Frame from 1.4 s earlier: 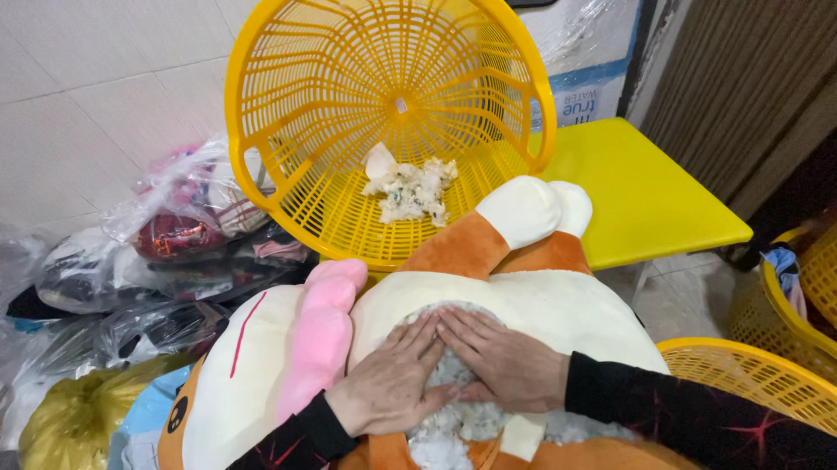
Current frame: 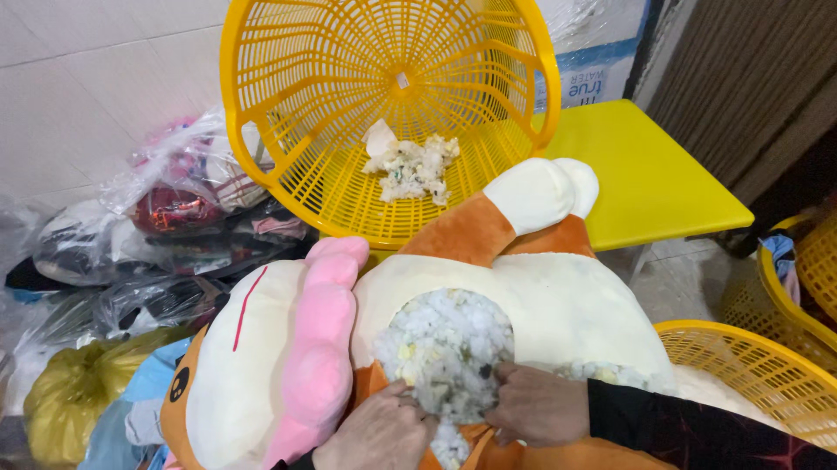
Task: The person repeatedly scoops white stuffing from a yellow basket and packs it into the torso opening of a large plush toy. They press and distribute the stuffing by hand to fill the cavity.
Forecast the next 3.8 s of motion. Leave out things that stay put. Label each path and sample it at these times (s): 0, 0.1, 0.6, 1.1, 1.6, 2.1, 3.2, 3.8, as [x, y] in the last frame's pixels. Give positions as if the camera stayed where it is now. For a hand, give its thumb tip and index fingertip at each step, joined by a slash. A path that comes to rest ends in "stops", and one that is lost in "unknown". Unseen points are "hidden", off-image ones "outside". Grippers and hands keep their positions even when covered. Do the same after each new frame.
large orange and white plush toy: [418, 352] [418, 356] [416, 358] [407, 358] [404, 368] [411, 359] stops
wad of white stuffing: [447, 352] [446, 355] [443, 357] [437, 362] [442, 367] [444, 351] [454, 372] [448, 346]
left hand: [420, 439]/[414, 434] [414, 446]/[405, 442] [429, 393]/[400, 334] [429, 363]/[400, 319] [412, 395]/[422, 343] [421, 364]/[405, 329] [431, 345]/[441, 306] outside/[454, 408]
right hand: [505, 451]/[515, 429] [505, 453]/[514, 429] [467, 407]/[438, 326] [445, 342]/[453, 319] [461, 362]/[457, 337] [473, 380]/[493, 336] [469, 346]/[455, 306] [523, 465]/[501, 417]

